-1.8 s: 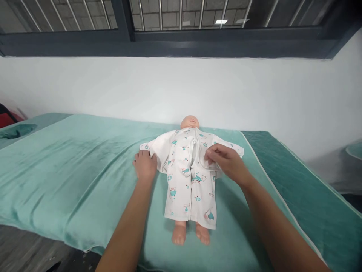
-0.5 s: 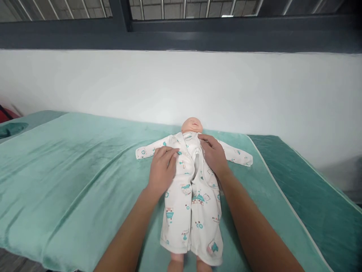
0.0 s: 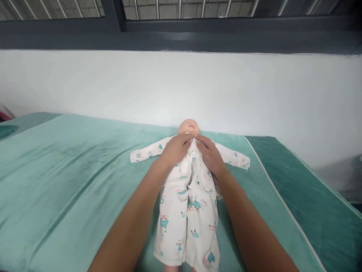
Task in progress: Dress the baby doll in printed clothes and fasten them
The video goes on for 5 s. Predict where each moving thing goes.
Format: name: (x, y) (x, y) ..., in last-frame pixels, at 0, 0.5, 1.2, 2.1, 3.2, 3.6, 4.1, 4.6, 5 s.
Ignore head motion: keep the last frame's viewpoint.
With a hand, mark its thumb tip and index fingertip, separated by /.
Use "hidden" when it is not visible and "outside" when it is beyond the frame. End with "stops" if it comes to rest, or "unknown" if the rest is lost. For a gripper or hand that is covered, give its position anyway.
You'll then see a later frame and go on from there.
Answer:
left hand: (190, 139)/(197, 137) (190, 135)/(190, 137) (194, 131)/(192, 133) (192, 137)/(193, 133) (193, 137)/(191, 134) (191, 135)/(192, 138) (189, 139)/(187, 144) (189, 146)/(187, 149) (201, 146)/(195, 149)
right hand: (198, 142)/(193, 139) (196, 140)/(192, 136) (195, 140)/(192, 133) (194, 143)/(193, 135) (194, 143)/(194, 135) (197, 140)/(194, 138) (194, 146)/(199, 148) (194, 154)/(202, 156) (200, 153)/(208, 156)

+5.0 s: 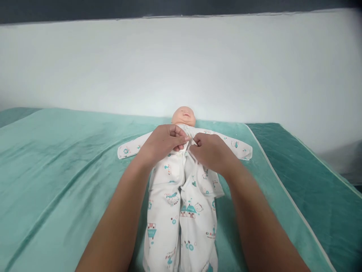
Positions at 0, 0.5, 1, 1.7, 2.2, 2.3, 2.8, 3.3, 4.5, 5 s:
left hand: (193, 139)/(187, 142) (186, 141)/(184, 141) (185, 141)/(184, 140) (187, 144)/(182, 144) (180, 146)/(181, 140) (180, 145)/(181, 138) (180, 145)/(181, 136) (178, 157)/(174, 159) (183, 163)/(180, 164) (185, 163)/(179, 162)
right hand: (194, 147)/(203, 150) (191, 142)/(194, 147) (186, 140)/(188, 146) (185, 139)/(187, 142) (186, 139)/(187, 142) (186, 139)/(187, 142) (185, 143)/(186, 141) (179, 168)/(197, 170) (179, 153)/(188, 173) (181, 153)/(187, 169)

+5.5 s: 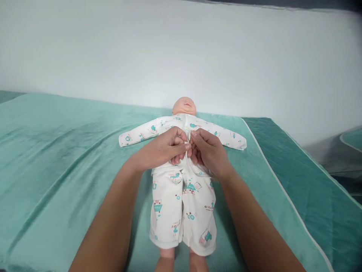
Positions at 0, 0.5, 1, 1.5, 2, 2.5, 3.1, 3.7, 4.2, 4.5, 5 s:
left hand: (192, 145)/(186, 144) (181, 151)/(186, 145) (181, 149)/(187, 143) (181, 146)/(183, 140) (180, 148)/(181, 142) (182, 153)/(183, 148) (162, 128)/(160, 127) (155, 131)/(158, 128) (150, 135)/(154, 123) (139, 136)/(144, 123) (126, 140)/(126, 125)
right hand: (190, 131)/(192, 146) (189, 132)/(192, 147) (188, 132)/(192, 149) (185, 142)/(187, 143) (186, 142)/(187, 141) (188, 139)/(190, 140) (169, 173)/(168, 174) (158, 172)/(161, 182) (158, 173)/(162, 182) (159, 174)/(163, 182) (162, 176)/(166, 184)

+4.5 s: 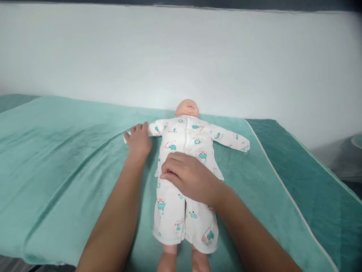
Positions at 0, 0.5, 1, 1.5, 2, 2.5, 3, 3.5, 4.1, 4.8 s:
printed baby shirt: (187, 141) (187, 141) (186, 142) (186, 141) (188, 145) (190, 142) (190, 144) (189, 146) (192, 150) (193, 154)
printed baby pants: (186, 207) (186, 207) (186, 207) (186, 207) (186, 207) (186, 207) (186, 207) (186, 207) (186, 207) (194, 201)
left hand: (143, 137)/(148, 124) (131, 141)/(131, 126) (123, 142)/(127, 129) (146, 165)/(149, 153) (159, 172)/(160, 164) (169, 166)/(169, 163) (165, 170)/(167, 168) (156, 177)/(157, 170) (167, 193)/(190, 185) (168, 234)/(172, 227)
right hand: (163, 173)/(167, 181) (165, 175)/(169, 182) (231, 140)/(230, 135) (244, 147)/(245, 142) (230, 172)/(228, 163) (208, 175)/(210, 166) (213, 177)/(215, 165) (223, 180)/(221, 169) (221, 185)/(218, 179) (197, 252)/(193, 247)

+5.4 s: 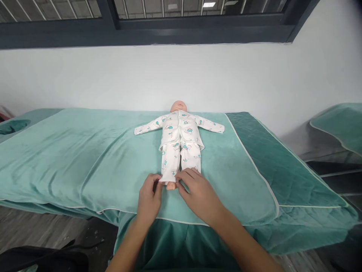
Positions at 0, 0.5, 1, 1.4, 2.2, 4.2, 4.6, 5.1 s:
bundle of cream cloth: hidden hidden hidden hidden hidden (147, 146) (200, 134) (252, 126)
left hand: (162, 180)/(163, 181) (181, 177)/(187, 169) (185, 176)/(187, 176) (184, 185)/(187, 183) (175, 153)/(177, 145) (124, 160)/(98, 141) (194, 141)/(186, 123) (182, 134)/(179, 121)
right hand: (182, 182)/(175, 181) (198, 178)/(196, 171) (202, 178)/(200, 181) (203, 186)/(202, 187) (186, 155)/(181, 143) (182, 158)/(211, 105) (192, 165)/(197, 126) (245, 120)/(258, 105)

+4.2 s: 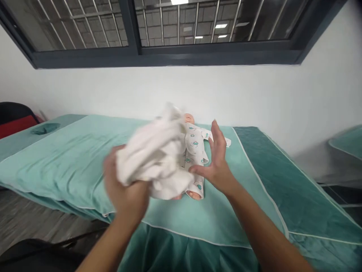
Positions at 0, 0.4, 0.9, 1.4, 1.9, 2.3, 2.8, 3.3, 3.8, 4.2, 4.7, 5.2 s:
printed baby shirt: (193, 141) (193, 141) (193, 141) (193, 141) (182, 121) (185, 120) (185, 121) (185, 123) (185, 123) (185, 121) (184, 117) (185, 117)
bundle of cream cloth: (157, 156) (205, 148) (259, 144) (229, 158) (235, 159) stops
left hand: (138, 168)/(120, 150) (198, 155)/(192, 138) (188, 148)/(187, 135) (173, 136)/(175, 131) (183, 123)/(189, 121) (183, 123)/(188, 122) (182, 123)/(188, 123) (181, 124)/(186, 125) (182, 124)/(186, 123) stops
right hand: (187, 170)/(215, 125) (195, 178)/(203, 141) (249, 138)/(263, 125) (220, 153)/(227, 138) (189, 125)/(187, 123) (189, 126)/(186, 126) (189, 126)/(186, 124) (189, 127)/(185, 127) (188, 127)/(185, 125) (189, 126)/(186, 124) (188, 126)/(186, 124) (187, 126)/(186, 120)

